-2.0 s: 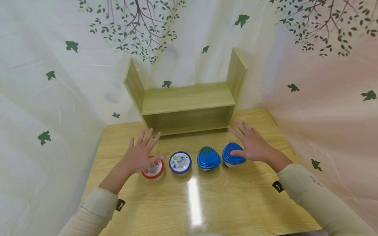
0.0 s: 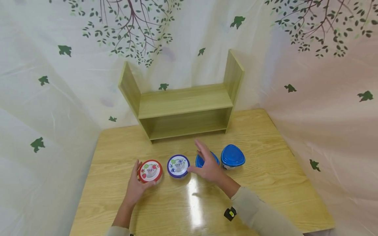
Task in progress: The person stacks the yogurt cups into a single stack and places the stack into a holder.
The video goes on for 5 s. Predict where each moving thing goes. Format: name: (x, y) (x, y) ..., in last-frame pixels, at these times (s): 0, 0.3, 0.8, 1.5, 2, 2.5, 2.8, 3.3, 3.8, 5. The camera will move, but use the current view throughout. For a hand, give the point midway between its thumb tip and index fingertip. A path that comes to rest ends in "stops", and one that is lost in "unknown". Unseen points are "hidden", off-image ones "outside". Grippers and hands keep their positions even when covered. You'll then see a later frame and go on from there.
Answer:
red-lidded round yogurt cup: (151, 172) (151, 172) (151, 171) (150, 172) (150, 171) (150, 172) (150, 172) (149, 175) (148, 173) (146, 187)
purple-lidded round yogurt cup: (178, 167) (178, 167) (178, 166) (177, 166) (177, 166) (179, 166) (177, 167) (172, 165) (159, 153) (144, 166)
left hand: (148, 171) (149, 171) (150, 172) (150, 172) (151, 172) (151, 172) (151, 173) (151, 175) (151, 174) (155, 179)
right hand: (192, 153) (182, 160) (177, 164) (177, 164) (180, 165) (180, 166) (178, 167) (173, 165) (160, 157) (145, 167)

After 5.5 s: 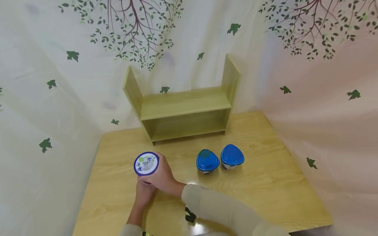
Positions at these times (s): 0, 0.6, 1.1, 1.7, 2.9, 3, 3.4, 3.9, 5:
red-lidded round yogurt cup: (147, 183) (147, 182) (151, 180) (155, 178) stops
right hand: (148, 165) (149, 164) (153, 162) (188, 156) (204, 159) (205, 159) (206, 159) (206, 160) (203, 155)

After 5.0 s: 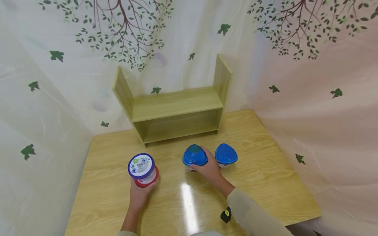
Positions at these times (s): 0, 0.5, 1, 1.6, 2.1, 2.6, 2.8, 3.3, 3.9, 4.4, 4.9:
blue triangular-lidded yogurt cup with green mark: (194, 157) (192, 153) (184, 151) (168, 145) (149, 147) (137, 152) (135, 153) (133, 154) stops
right hand: (196, 155) (193, 150) (184, 147) (169, 142) (151, 144) (138, 148) (136, 150) (135, 151) (144, 148) (184, 145) (221, 147)

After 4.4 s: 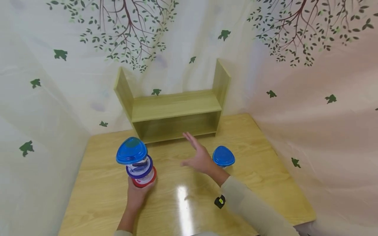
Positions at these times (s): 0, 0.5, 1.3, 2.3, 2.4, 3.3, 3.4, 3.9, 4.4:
plain blue triangular-lidded yogurt cup: (223, 157) (223, 157) (223, 158) (198, 140) (192, 135) (128, 129) (124, 129) (123, 132) (120, 134)
right hand: (184, 146) (219, 148) (225, 156) (199, 136) (193, 132) (132, 124) (128, 124) (125, 128) (128, 125)

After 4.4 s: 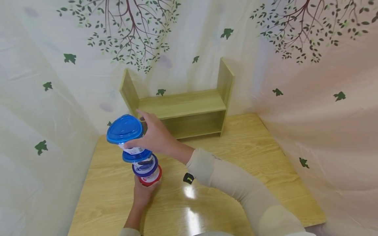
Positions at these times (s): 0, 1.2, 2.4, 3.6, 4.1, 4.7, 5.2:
red-lidded round yogurt cup: (151, 178) (150, 179) (164, 166) (177, 140) (181, 133) (183, 121) (184, 114)
purple-lidded round yogurt cup: (145, 168) (145, 168) (160, 156) (175, 128) (180, 119) (182, 107) (183, 96)
blue triangular-lidded yogurt cup with green mark: (138, 157) (138, 157) (154, 142) (171, 109) (179, 98) (181, 80) (180, 67)
plain blue triangular-lidded yogurt cup: (126, 133) (128, 133) (144, 116) (164, 75) (177, 59) (179, 36) (177, 21)
left hand: (151, 173) (149, 173) (165, 161) (178, 134) (182, 125) (184, 113) (185, 104)
right hand: (132, 124) (231, 92) (222, 104) stops

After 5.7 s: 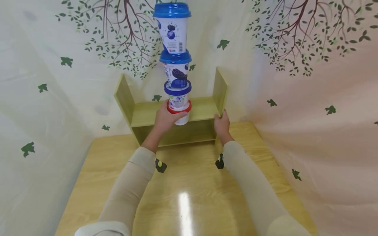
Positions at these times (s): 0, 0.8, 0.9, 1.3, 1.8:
purple-lidded round yogurt cup: (178, 97) (178, 93) (178, 93) (179, 91) (178, 89)
left hand: (182, 106) (181, 101) (181, 101) (180, 98) (179, 98)

